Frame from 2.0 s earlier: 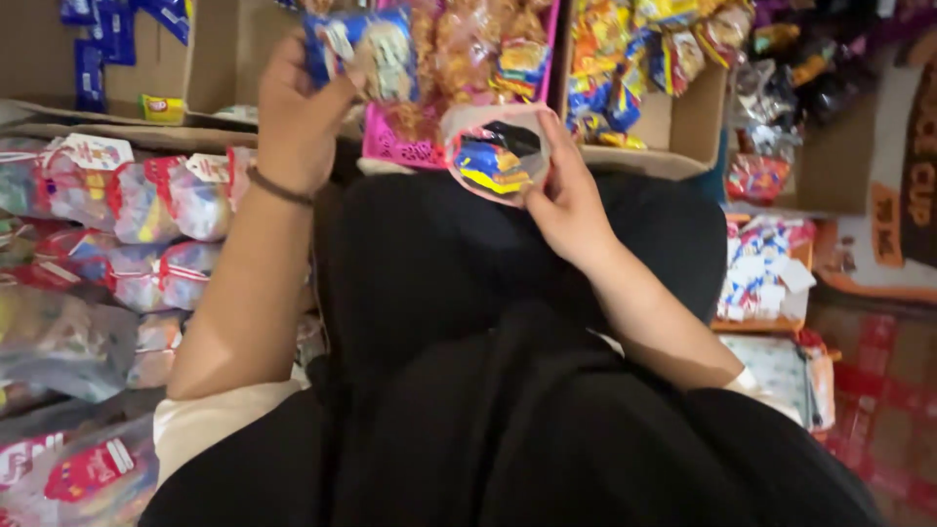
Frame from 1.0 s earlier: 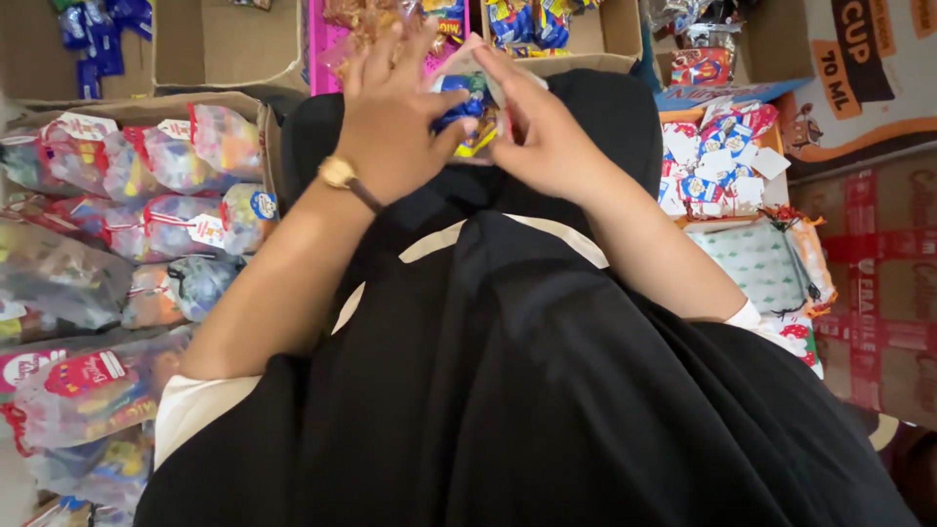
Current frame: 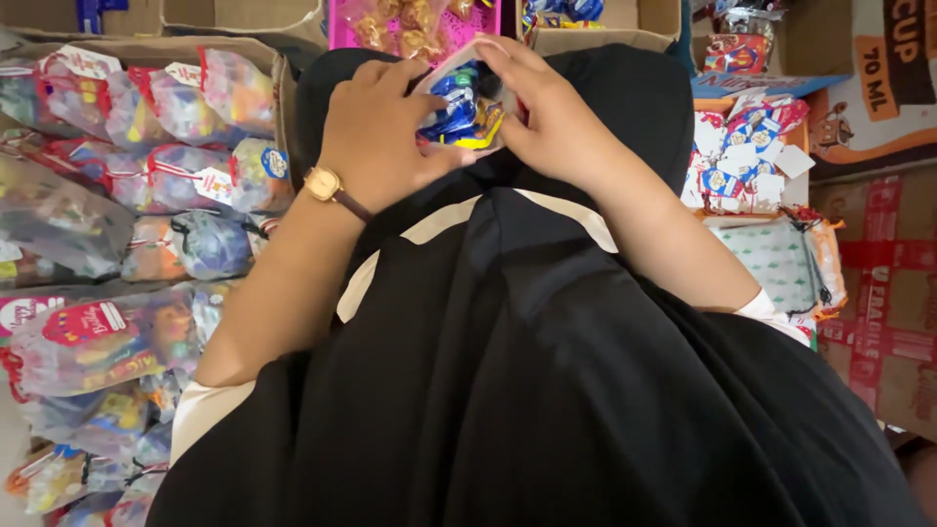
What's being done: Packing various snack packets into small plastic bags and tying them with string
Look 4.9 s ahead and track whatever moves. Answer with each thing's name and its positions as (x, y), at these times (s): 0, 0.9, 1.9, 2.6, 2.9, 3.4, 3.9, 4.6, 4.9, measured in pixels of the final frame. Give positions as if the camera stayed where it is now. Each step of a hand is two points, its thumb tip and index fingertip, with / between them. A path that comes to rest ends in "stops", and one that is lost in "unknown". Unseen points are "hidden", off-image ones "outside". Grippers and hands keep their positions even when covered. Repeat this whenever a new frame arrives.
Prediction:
clear bag with red drawstring: (466, 102) (412, 6) (291, 19) (312, 20) (340, 30) (388, 77) (480, 127) (653, 161) (652, 166)
blue snack packet: (454, 105) (407, 4) (295, 23) (309, 21) (334, 31) hidden hidden (647, 150) (652, 148)
yellow and green snack packet: hidden hidden outside outside (234, 0) (380, 78) (482, 110) (684, 148) (674, 150)
left hand: (466, 154)/(440, 105) (279, 64)/(262, 30) outside outside (243, 43)/outside (374, 105)/(354, 66) (474, 112)/(491, 58) (616, 172)/(639, 167) (631, 146)/(614, 170)
right hand: (517, 116)/(476, 46) (463, 23)/outside (338, 16)/outside (359, 31)/outside (389, 51)/outside (417, 112)/(391, 23) (486, 143)/(483, 52) (713, 175)/(680, 123) (678, 200)/(669, 146)

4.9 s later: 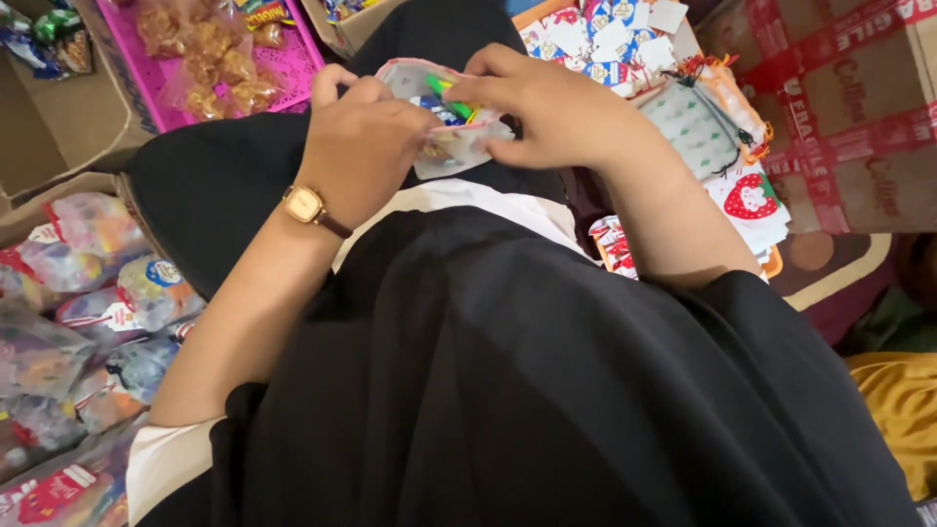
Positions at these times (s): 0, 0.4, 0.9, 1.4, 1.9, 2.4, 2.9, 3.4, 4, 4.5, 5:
clear bag with red drawstring: (447, 124) (454, 138) (448, 124) (449, 134) (465, 144) (470, 138) (480, 125) (484, 115) (487, 113) (485, 120) (481, 125)
yellow and green snack packet: (455, 100) (462, 119) (448, 87) (453, 103) hidden hidden hidden hidden hidden hidden hidden
left hand: (418, 115)/(416, 146) (426, 138)/(433, 137) (370, 103)/(378, 98) (359, 161)/(343, 93) (438, 124)/(437, 123) (443, 129)/(448, 102) (440, 106)/(449, 104) (446, 107)/(458, 105) (450, 101)/(461, 100) (450, 110)/(461, 107) (444, 122)/(460, 112)
right hand: (490, 144)/(448, 99) (477, 133)/(477, 136) (524, 66)/(510, 66) (567, 79)/(546, 94) (481, 120)/(465, 115) (485, 102)/(481, 109) (627, 20)/(622, 32) (620, 84)/(616, 71) (610, 39)/(619, 52) (626, 2)/(628, 8) (623, 3)/(620, 9)

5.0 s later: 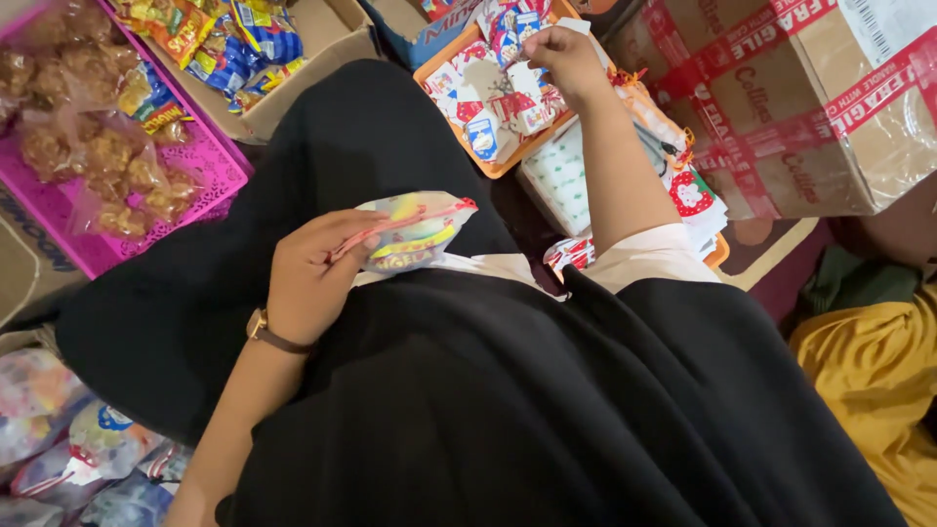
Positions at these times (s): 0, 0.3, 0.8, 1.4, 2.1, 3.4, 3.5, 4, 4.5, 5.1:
clear bag with red drawstring: (410, 231) (411, 235) (416, 225) (417, 227) (421, 234) (391, 249) (396, 246) (399, 242) (386, 243) (384, 244)
blue and white gift tag: (482, 138) (482, 138) (482, 138) (476, 138) (520, 30) (462, 202) hidden hidden hidden (436, 255)
left hand: (371, 238)/(386, 224) (369, 241)/(387, 226) (380, 229)/(390, 218) (382, 231)/(394, 220) (386, 234)/(397, 222) (340, 244)/(354, 233) (346, 240)/(359, 228) (351, 229)/(363, 219) (352, 234)/(348, 203) (226, 283)/(231, 308)
right hand: (528, 46)/(526, 52) (537, 34)/(540, 30) (541, 75)/(539, 57) (477, 147)/(484, 142) (518, 38)/(521, 42) (476, 151)/(435, 134) (478, 173)/(426, 160) (456, 164)/(458, 159) (473, 150)/(472, 152) (538, 141)/(554, 154)

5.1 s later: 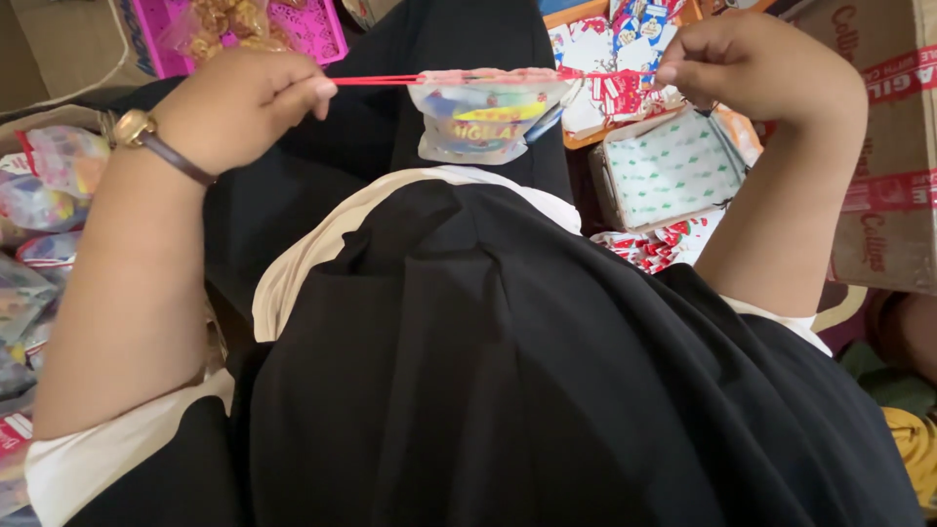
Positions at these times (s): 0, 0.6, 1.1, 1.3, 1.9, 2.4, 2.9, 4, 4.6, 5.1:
clear bag with red drawstring: (483, 116) (478, 115) (470, 118) (437, 131) (452, 138) (449, 115) (441, 134) (435, 110) (460, 137) (461, 122)
blue and white gift tag: (545, 123) (572, 92) (520, 144) (496, 168) (477, 151) hidden hidden hidden hidden hidden
left hand: (327, 87)/(318, 119) (281, 71)/(294, 112) outside outside (495, 12)/(528, 23) (423, 79)/outside (465, 96)/(488, 17) outside (382, 102)/(431, 126) (462, 133)/(479, 64)
right hand: (667, 70)/(674, 92) (716, 36)/(721, 62) outside (461, 55)/(453, 8) (452, 76)/(455, 100) (455, 77)/(444, 75) (474, 62)/(466, 75) (477, 167)/(462, 165) (471, 64)/(476, 55) (497, 74)/outside

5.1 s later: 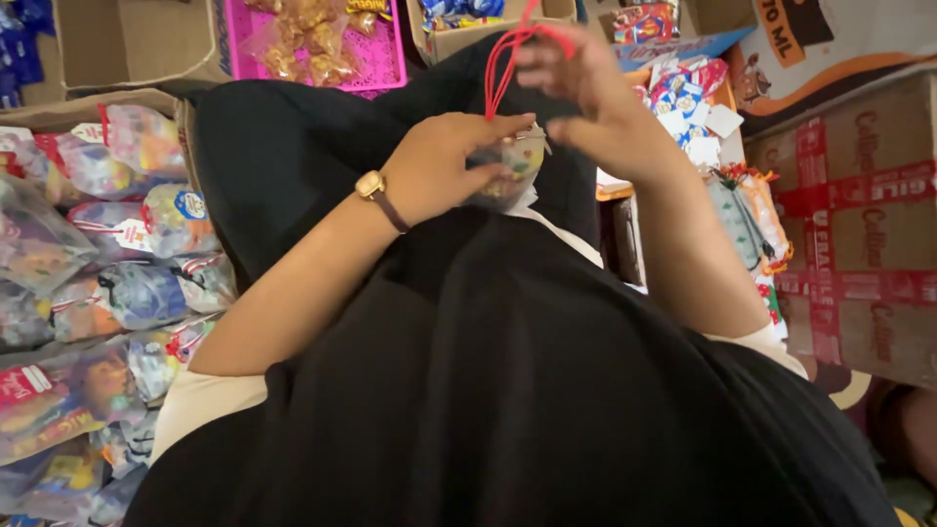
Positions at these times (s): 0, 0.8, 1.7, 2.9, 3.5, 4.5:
clear bag with red drawstring: (508, 165) (473, 142) outside (4, 307) outside hidden
blue and white gift tag: hidden (507, 154) outside outside hidden hidden
left hand: (505, 174)/(532, 118) (488, 138)/(488, 82) outside outside (12, 306)/outside (242, 152)/(226, 144)
right hand: (550, 130)/(541, 43) (515, 164)/(515, 111) (571, 94)/(567, 96) (563, 73)/(561, 78) (570, 73)/(568, 91) (845, 110)/(832, 108)

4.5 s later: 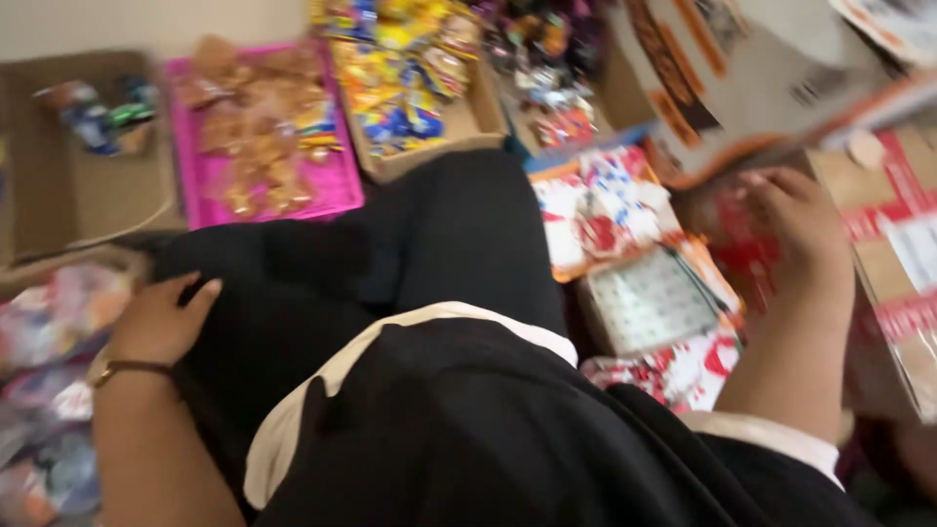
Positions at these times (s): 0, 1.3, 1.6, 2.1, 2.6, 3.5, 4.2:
frosted bag with green cactus print: (647, 300) (684, 296) (740, 246) (652, 130) (456, 184) (472, 163) (416, 155)
left hand: (216, 285)/(199, 279) (189, 269)/(178, 278) (207, 269)/(172, 277) (409, 226)/(394, 173) (363, 168)/(374, 162) (448, 208)/(437, 204) (389, 157)/(404, 115)
right hand: (753, 179)/(742, 179) (716, 287)/(712, 288) (746, 237)/(739, 233) (683, 152)/(672, 133) (515, 212)/(486, 203) (459, 218)/(451, 201) (531, 78)/(519, 75)

